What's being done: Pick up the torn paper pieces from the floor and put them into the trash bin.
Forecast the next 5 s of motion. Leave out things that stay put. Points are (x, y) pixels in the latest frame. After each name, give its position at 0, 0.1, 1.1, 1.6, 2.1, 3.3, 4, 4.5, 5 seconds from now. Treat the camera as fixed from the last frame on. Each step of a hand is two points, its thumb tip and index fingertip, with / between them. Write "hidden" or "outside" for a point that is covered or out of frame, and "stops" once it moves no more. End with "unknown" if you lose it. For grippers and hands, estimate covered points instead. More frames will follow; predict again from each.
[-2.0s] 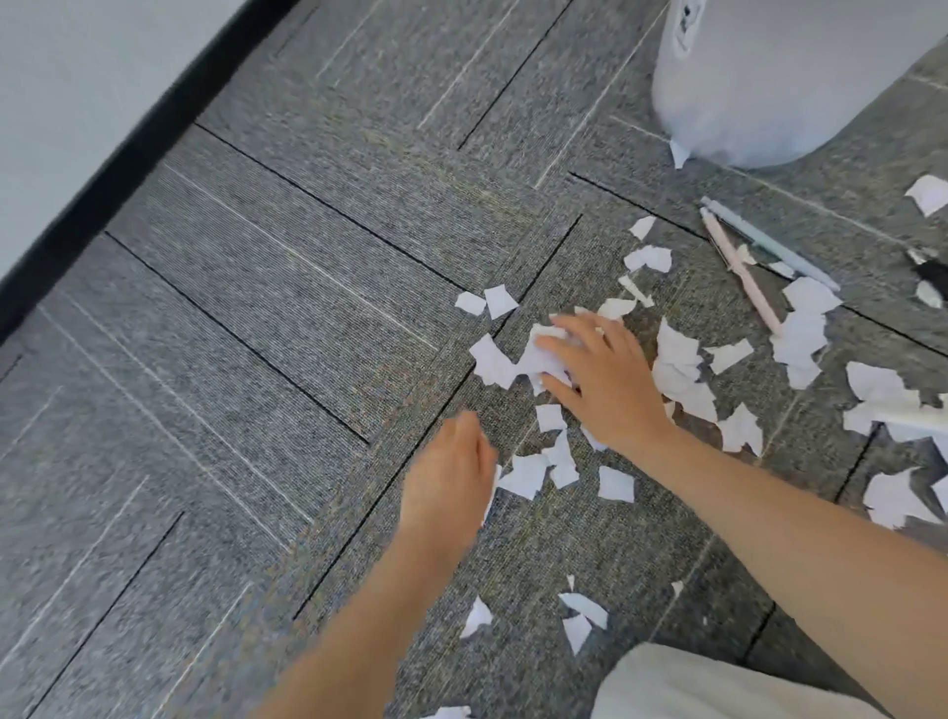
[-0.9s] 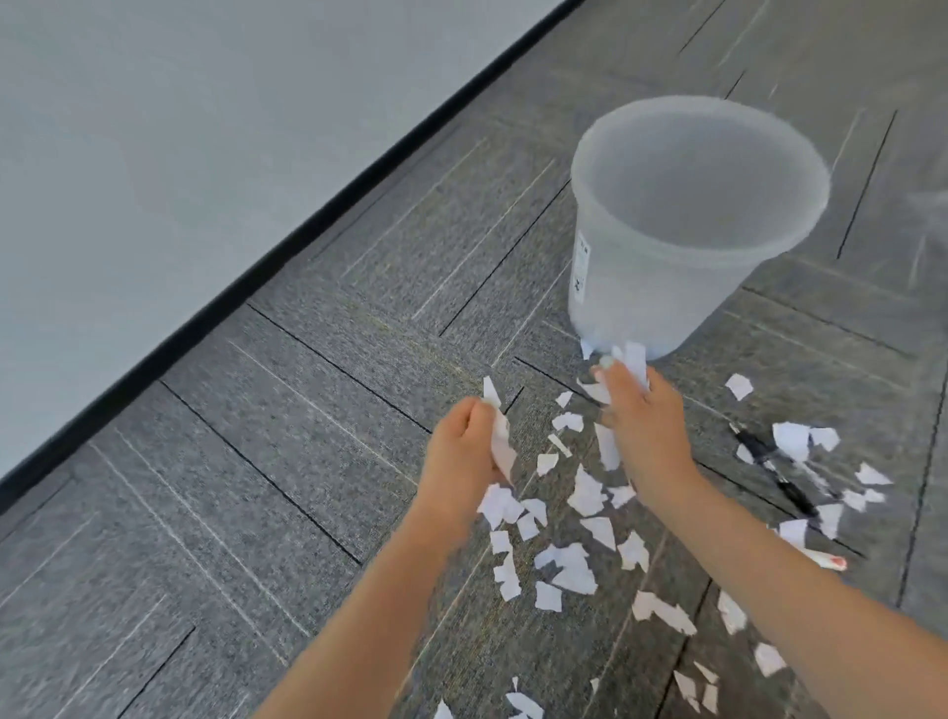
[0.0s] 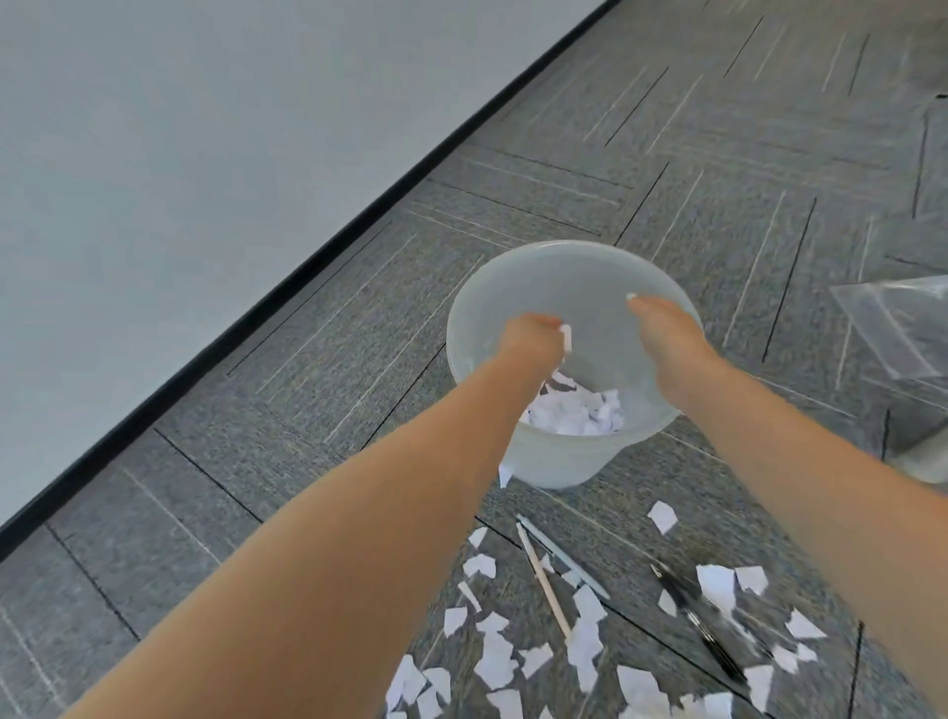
bunch of torn white paper: (540, 421) (554, 404) (554, 404) hidden hidden hidden hidden hidden hidden
bunch of torn white paper: hidden hidden (392, 676) (392, 676) (392, 676) (392, 676) (392, 676) (392, 676) (421, 699)
bunch of torn white paper: hidden hidden (517, 662) (517, 662) (517, 662) (517, 662) (509, 677) (525, 692) (520, 697)
right hand: (625, 299)/(613, 303) (633, 322)/(614, 304) (486, 540)/(465, 525) (458, 533)/(480, 494) (464, 535)/(491, 497) (587, 642)/(564, 607) (486, 679)/(470, 649) (509, 680)/(502, 639) (509, 674)/(509, 634)

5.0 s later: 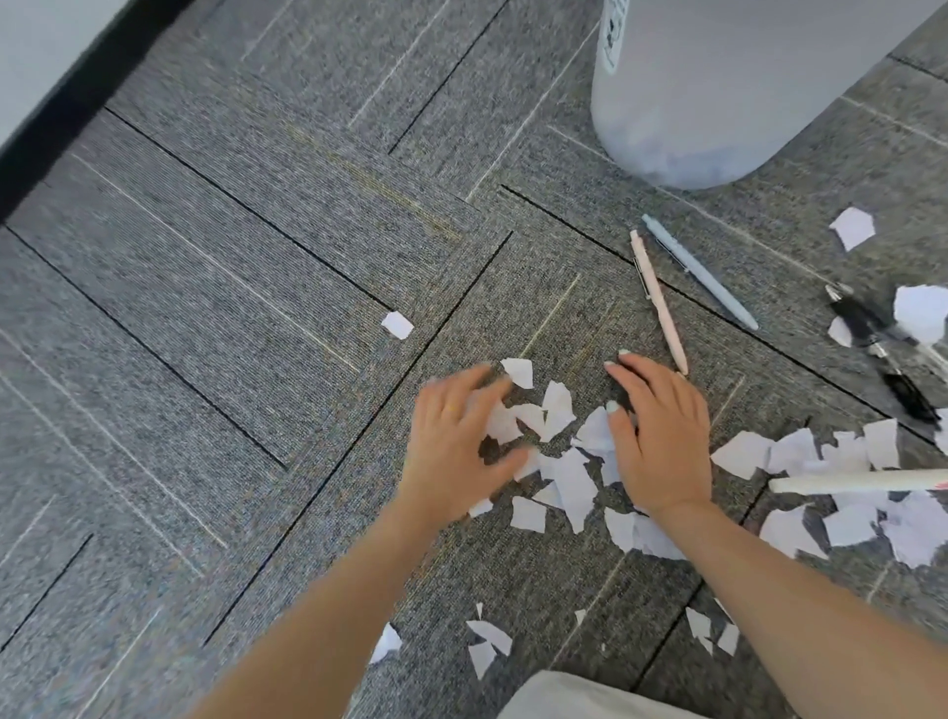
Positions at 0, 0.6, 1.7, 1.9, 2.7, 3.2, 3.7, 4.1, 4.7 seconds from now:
bunch of torn white paper: (496, 421) (477, 423) (492, 449) (494, 442) (440, 467) (570, 316) hidden hidden hidden
bunch of torn white paper: (600, 437) (597, 437) (593, 437) (598, 434) (551, 442) outside outside outside outside
left hand: (530, 435)/(510, 370) (497, 405)/(492, 407) (521, 433)/(512, 427) (500, 416)/(510, 409) (443, 470)/(445, 509) (544, 246)/(567, 256) outside outside outside
right hand: (615, 398)/(609, 363) (611, 401)/(610, 364) (614, 402)/(610, 364) (610, 400)/(609, 363) (517, 439)/(538, 457) outside outside outside outside

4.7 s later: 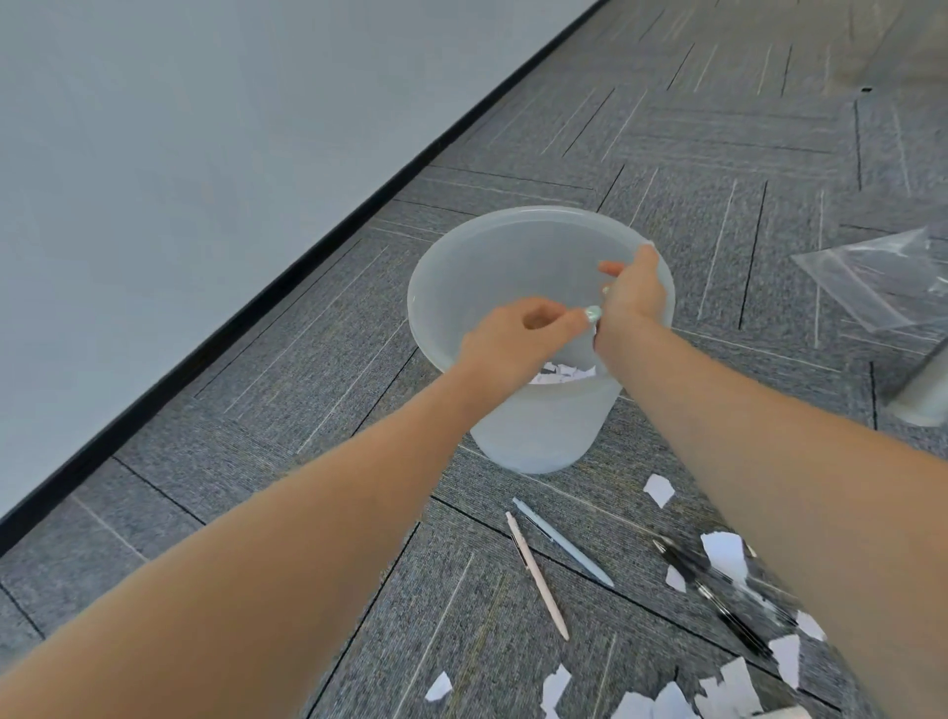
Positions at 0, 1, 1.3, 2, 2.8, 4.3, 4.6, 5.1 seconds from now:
stack of torn white paper: (724, 554) (724, 554) (724, 554) (726, 547) (690, 488) (846, 620) (845, 628) (822, 633)
bunch of torn white paper: hidden hidden hidden (722, 705) (722, 705) (734, 693) (732, 694) (763, 674)
left hand: (603, 312)/(584, 333) (381, 706)/outside outside outside/(569, 695) outside/(576, 713) (754, 714)/(714, 673) (728, 705)/(732, 695) (755, 697)/(745, 650)
right hand: (640, 249)/(593, 268) outside outside (724, 542)/(728, 536) (688, 488)/(681, 482) (831, 621)/(817, 608) (827, 626)/(810, 613) (808, 638)/(785, 603)

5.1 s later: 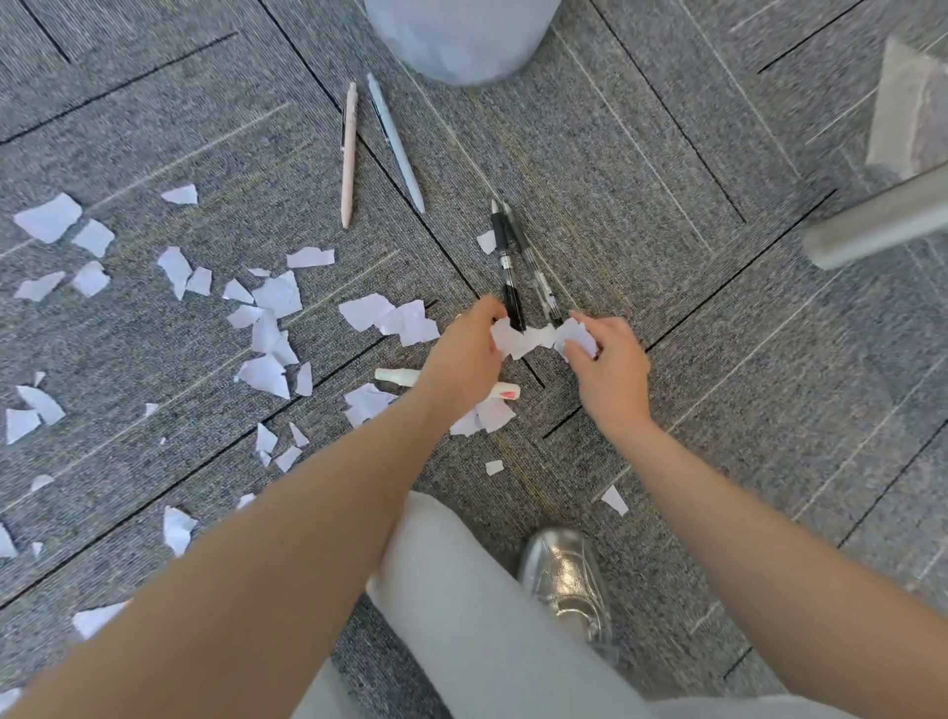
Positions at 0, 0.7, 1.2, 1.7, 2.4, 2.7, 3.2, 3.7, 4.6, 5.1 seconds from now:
stack of torn white paper: (576, 338) (539, 346) (499, 367) (488, 238) (489, 256) (488, 254) (511, 121) outside hidden hidden
bunch of torn white paper: (504, 336) (478, 332) (419, 337) (420, 327) (438, 344) (423, 350) (322, 71) outside hidden hidden
left hand: (483, 346)/(504, 317) (472, 326)/(471, 332) (398, 343)/(396, 356) (395, 322)/(426, 301) (429, 352)/(442, 333) (415, 349)/(433, 329) (326, 28)/(336, 69) outside outside outside
right hand: (562, 337)/(568, 312) (534, 346)/(529, 335) (492, 369)/(480, 360) (498, 226)/(491, 228) (492, 257)/(486, 238) (511, 252)/(495, 239) (497, 108)/(510, 144) outside outside (244, 337)/(242, 290)

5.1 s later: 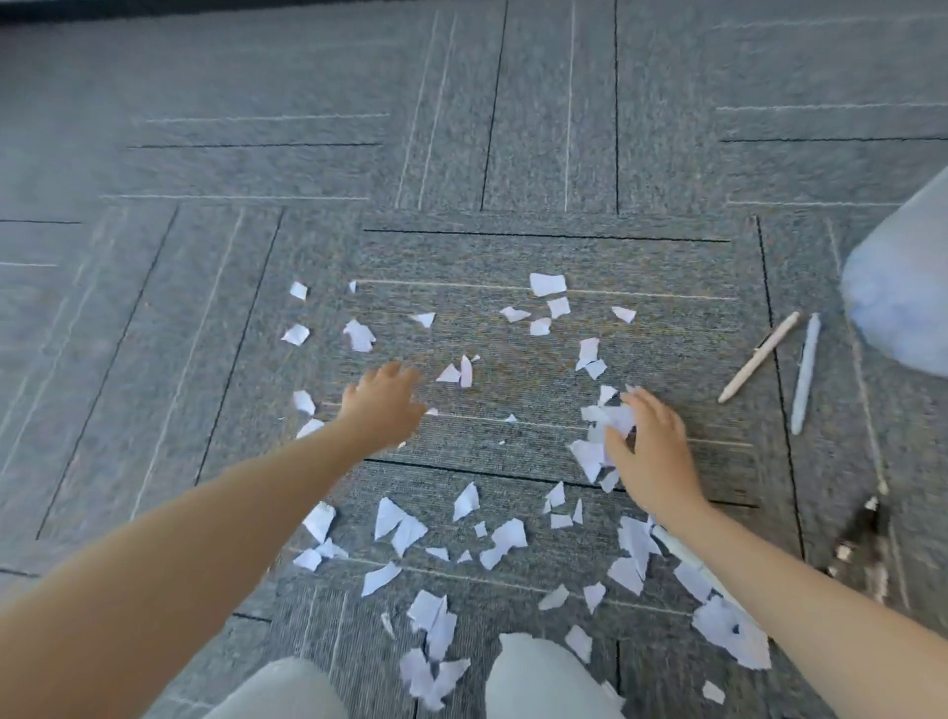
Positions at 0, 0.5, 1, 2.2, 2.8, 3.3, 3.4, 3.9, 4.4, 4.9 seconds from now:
left hand: (424, 400)/(418, 367) (392, 465)/(372, 430) (392, 449)/(384, 423) (335, 325)/(346, 307) (374, 342)/(380, 322) (440, 310)/(432, 290) (443, 335)/(436, 314) (415, 356)/(400, 336) (430, 382)/(434, 370) (496, 352)/(485, 335)
right hand: (605, 424)/(620, 393) (562, 411)/(570, 385) (524, 414)/(562, 367) (520, 376)/(556, 359) (525, 384)/(555, 359) (531, 395)/(562, 354) (534, 396)/(563, 354) (575, 370)/(578, 360) (523, 324)/(529, 301) (574, 332)/(575, 317)

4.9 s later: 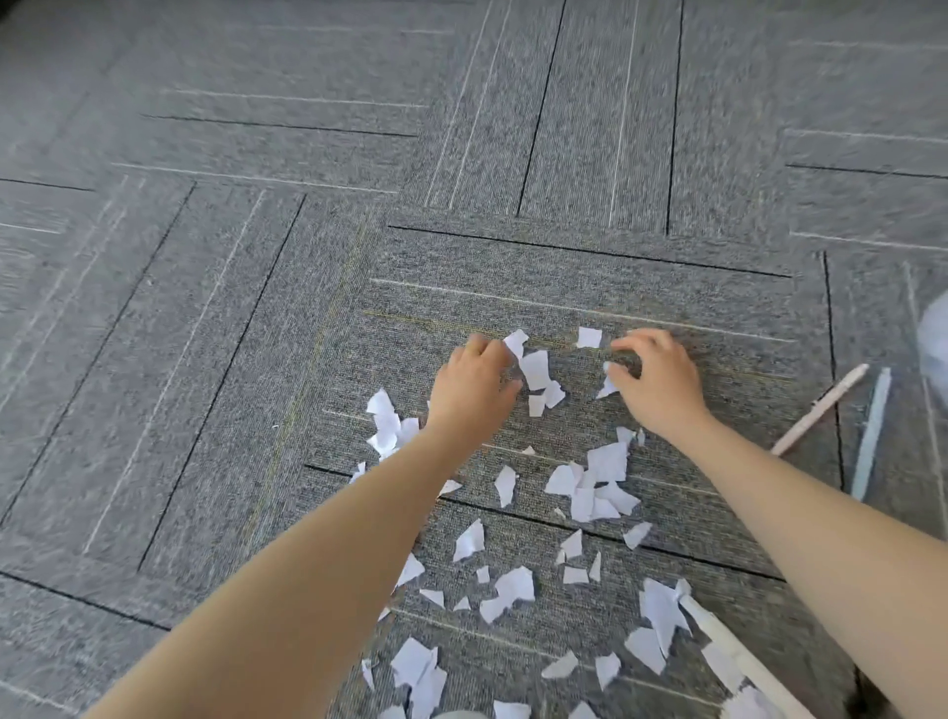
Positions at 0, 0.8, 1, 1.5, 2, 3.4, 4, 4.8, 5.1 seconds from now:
bunch of torn white paper: (388, 426) (388, 426) (388, 426) (388, 426) (433, 479) (439, 496) (539, 366) outside hidden
bunch of torn white paper: (595, 483) (589, 482) (572, 491) (558, 534) (529, 556) (495, 549) outside outside hidden
left hand: (518, 375)/(507, 353) (529, 417)/(543, 397) (513, 408)/(537, 401) (432, 400)/(442, 378) (442, 483)/(452, 475) (446, 491)/(457, 465) (586, 340)/(583, 348) outside outside
right hand: (607, 360)/(608, 343) (561, 497)/(570, 441) (557, 511)/(563, 474) (552, 509)/(544, 480) (483, 601)/(479, 547) (479, 550)/(488, 527) (902, 360)/(929, 412) outside outside

